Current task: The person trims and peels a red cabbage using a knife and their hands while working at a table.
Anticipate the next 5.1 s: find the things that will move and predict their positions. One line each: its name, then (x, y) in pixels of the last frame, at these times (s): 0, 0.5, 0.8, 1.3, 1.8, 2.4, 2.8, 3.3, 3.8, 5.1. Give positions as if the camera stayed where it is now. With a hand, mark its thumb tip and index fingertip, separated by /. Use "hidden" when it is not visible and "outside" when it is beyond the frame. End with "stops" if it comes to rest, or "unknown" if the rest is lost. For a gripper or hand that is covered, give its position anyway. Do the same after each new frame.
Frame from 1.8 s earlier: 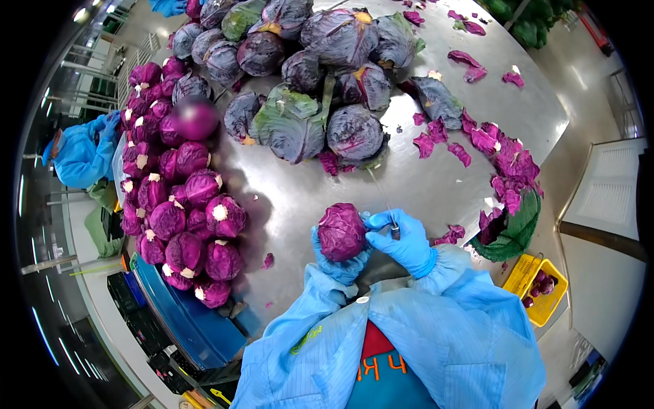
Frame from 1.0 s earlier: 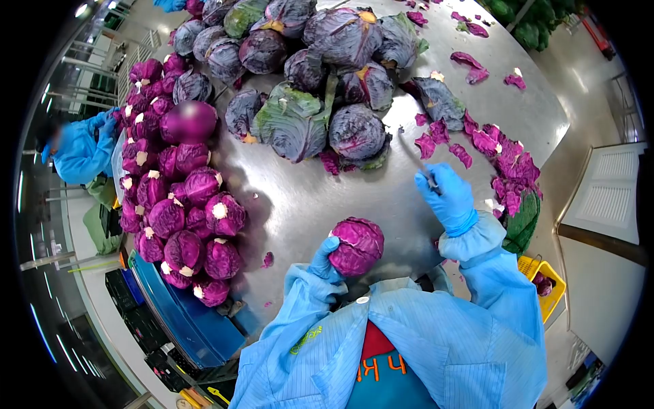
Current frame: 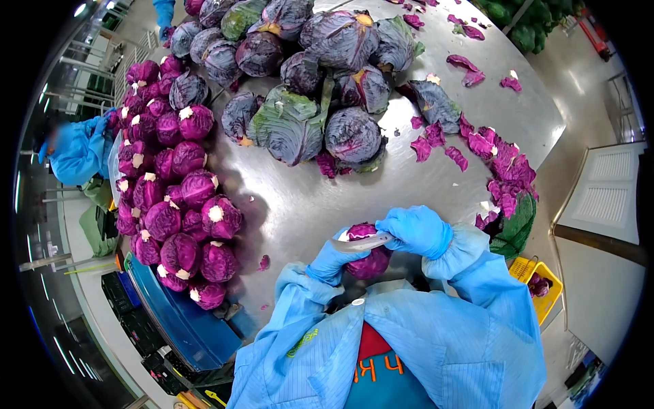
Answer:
peeled red cabbage: (366, 253) (369, 251) (368, 256) (370, 270) (373, 270) (364, 253) (360, 256) (365, 268) (340, 251) (359, 250)
curved knife: (373, 241) (406, 202) (396, 215) (360, 264) (374, 236) (398, 205) (390, 241) (396, 230) (402, 197) (413, 208)
left hand: (368, 252)/(367, 228) (374, 258)/(376, 221) (371, 267)/(375, 234) (372, 281)/(382, 249) (379, 286)/(388, 252) (370, 283)/(364, 223) (363, 284)/(356, 218) (368, 293)/(373, 244) (326, 250)/(343, 219) (357, 286)/(355, 226)
right hand: (382, 240)/(376, 226) (400, 208)/(404, 197) (383, 241)/(380, 208) (378, 257)/(372, 244) (373, 269)/(374, 242) (385, 222)/(378, 207) (382, 261)/(367, 234) (390, 273)/(379, 243) (385, 221)/(374, 210) (401, 235)/(386, 211)

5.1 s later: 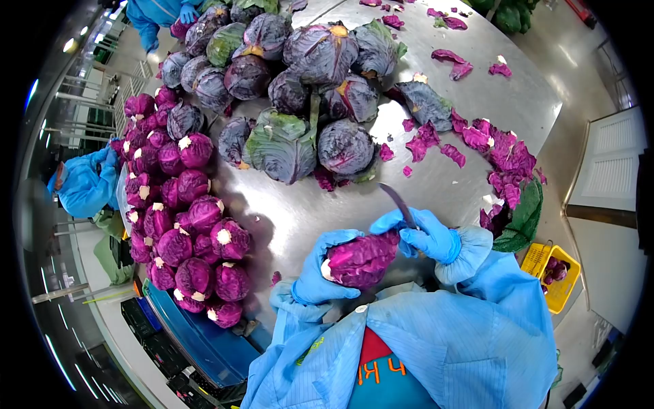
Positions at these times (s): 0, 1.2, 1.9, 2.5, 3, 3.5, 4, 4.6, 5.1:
peeled red cabbage: (357, 262) (363, 256) (367, 266) (360, 242) (359, 245) (366, 263) (379, 285) (383, 288) (387, 291)
curved knife: (406, 215) (380, 236) (448, 200) (375, 230) (432, 181) (365, 239) (371, 284) (379, 274) (386, 270)
left hand: (359, 296)/(352, 238) (375, 278)/(358, 234) (373, 290)/(368, 243) (377, 258)/(354, 223) (373, 262)/(350, 229) (376, 285)/(383, 248) (374, 295)/(392, 269) (376, 302)/(401, 273) (381, 305)/(399, 284)
right hand: (396, 243)/(380, 221) (378, 254)/(369, 227) (420, 236)/(411, 224) (374, 248)/(371, 231) (405, 207)/(404, 184) (372, 270)/(369, 242) (384, 288)/(360, 278) (389, 280)/(376, 272) (394, 291)/(382, 280)

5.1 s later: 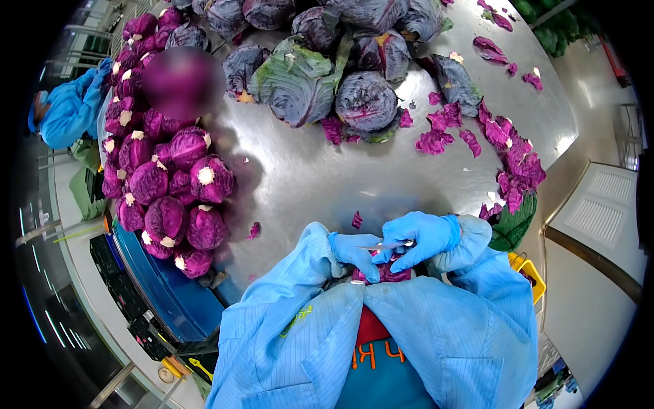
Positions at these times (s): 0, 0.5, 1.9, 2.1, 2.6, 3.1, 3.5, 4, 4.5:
peeled red cabbage: (382, 267) (384, 266) (211, 213) (140, 201) hidden hidden hidden hidden hidden
curved knife: (390, 245) (424, 206) (370, 192) (360, 189) (363, 194) (375, 189) (531, 123) (466, 119) (541, 200)
pile of purple leaf scraps: (520, 162) (520, 162) (520, 162) (520, 162) (520, 162) (520, 162) (531, 167) (525, 179) hidden
left hand: (370, 280)/(390, 260) (373, 286)/(402, 262) (203, 218)/(198, 194) (143, 197)/(130, 185) (151, 93)/(145, 88) (194, 115)/(180, 94) (328, 234)/(287, 218) (472, 189)/(462, 135) (447, 228)/(454, 205)
right hand: (396, 270)/(384, 255) (401, 216)/(393, 202) (363, 216)/(356, 198) (357, 212)/(348, 198) (355, 212)/(347, 200) (364, 206)/(360, 182) (520, 133)/(527, 117) (466, 138)/(465, 126) (529, 213)/(535, 196)

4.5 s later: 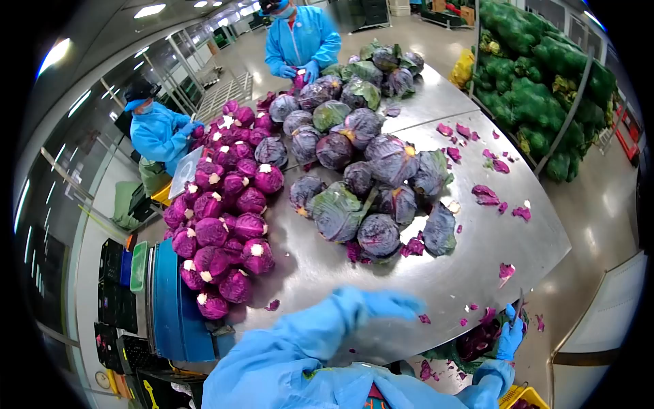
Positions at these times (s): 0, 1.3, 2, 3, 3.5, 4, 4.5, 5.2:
curved knife: (517, 310) (413, 270) (395, 287) (395, 282) (404, 283) (489, 297) (412, 307) (417, 292)
red cabbage with dark outer leaves: (308, 195) (304, 263) (381, 305) (384, 305) (396, 304) (393, 311) (400, 302) (404, 304)
left hand: (412, 317)/(423, 306) (292, 254)/(299, 247) (354, 318)/(347, 294) (371, 313)/(372, 290) (404, 327)/(397, 274) (399, 331)/(395, 292) (405, 322)/(396, 276) (412, 323)/(414, 285)
right hand: (506, 323)/(511, 307) (399, 279)/(399, 271) (385, 321)/(405, 289) (387, 307)/(397, 280) (398, 296)/(406, 282) (475, 300)/(469, 308) (410, 324)/(417, 317) (420, 305)/(422, 306)

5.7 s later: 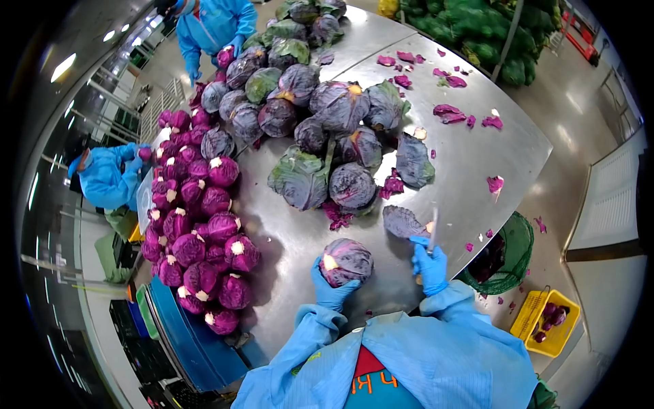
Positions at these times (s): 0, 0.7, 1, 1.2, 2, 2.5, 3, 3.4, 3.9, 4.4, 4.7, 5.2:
curved knife: (432, 235) (392, 176) (478, 223) (458, 235) (379, 233) (377, 220) (392, 215) (434, 217) (371, 251) (394, 206) (392, 232) (398, 239)
red cabbage with dark outer leaves: (346, 263) (347, 221) (355, 240) (369, 248) (365, 244) (371, 240) (353, 256) (344, 255) (360, 252) (372, 257) (359, 260) (348, 274)
gray-purple cabbage leaf: (403, 222) (416, 207) hidden hidden hidden hidden hidden hidden hidden hidden hidden hidden
cupped dark purple cabbage leaf: hidden hidden hidden hidden hidden hidden (407, 202) (446, 230) (467, 239) stops
narrow magenta cabbage leaf: hidden hidden hidden hidden hidden hidden hidden hidden hidden (387, 230) (379, 229) (431, 223)
left hand: (358, 281)/(321, 257) (363, 236)/(322, 209) (372, 261)/(336, 228) (382, 259)/(357, 227) (380, 257)/(348, 223) (390, 245)/(353, 216) (364, 274)/(331, 238) (346, 268)/(324, 235) (374, 270)/(340, 230) (390, 272)/(358, 235) (371, 280)/(342, 240) (358, 299)/(332, 259)
right hand: (417, 247)/(415, 240) (377, 191)/(381, 176) (461, 229)/(464, 218) (457, 225)/(461, 212) (379, 246)/(385, 225) (385, 228)/(391, 222) (388, 227)/(398, 205) (429, 223)/(440, 208) (373, 259)/(383, 264) (391, 217)/(405, 221) (381, 239)/(387, 238) (380, 254)/(387, 236)

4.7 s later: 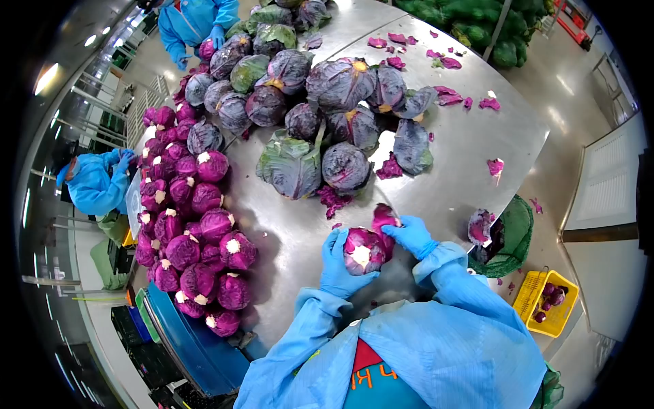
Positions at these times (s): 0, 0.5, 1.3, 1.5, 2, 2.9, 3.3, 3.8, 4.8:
curved knife: (394, 220) (401, 227) (373, 231) (404, 198) (412, 213) (370, 257) (372, 245) (380, 209) (398, 255)
red cabbage with dark outer leaves: (363, 252) (352, 267) (357, 262) (355, 272) (340, 273) (357, 258) (362, 255) (362, 256) (369, 258)
narrow magenta cabbage leaf: (384, 220) (500, 199) stops
broad magenta cabbage leaf: hidden hidden hidden hidden (391, 223) (424, 206) (424, 206) (424, 206) hidden
small purple cabbage leaf: hidden hidden hidden hidden hidden hidden (358, 242) (366, 211) hidden
left hand: (376, 271)/(344, 232) (364, 292)/(334, 252) (363, 264)/(342, 239) (359, 281)/(344, 249) (337, 265)/(326, 250) (374, 276)/(332, 240) (384, 269)/(338, 239) (382, 274)/(338, 240) (385, 274)/(346, 241)
right hand: (384, 228)/(389, 226) (384, 244)/(389, 225) (370, 235)/(372, 228) (403, 214)/(409, 206) (406, 218)/(410, 216) (374, 262)/(382, 269) (372, 252)/(385, 254) (381, 219)/(382, 201) (396, 257)/(403, 262)

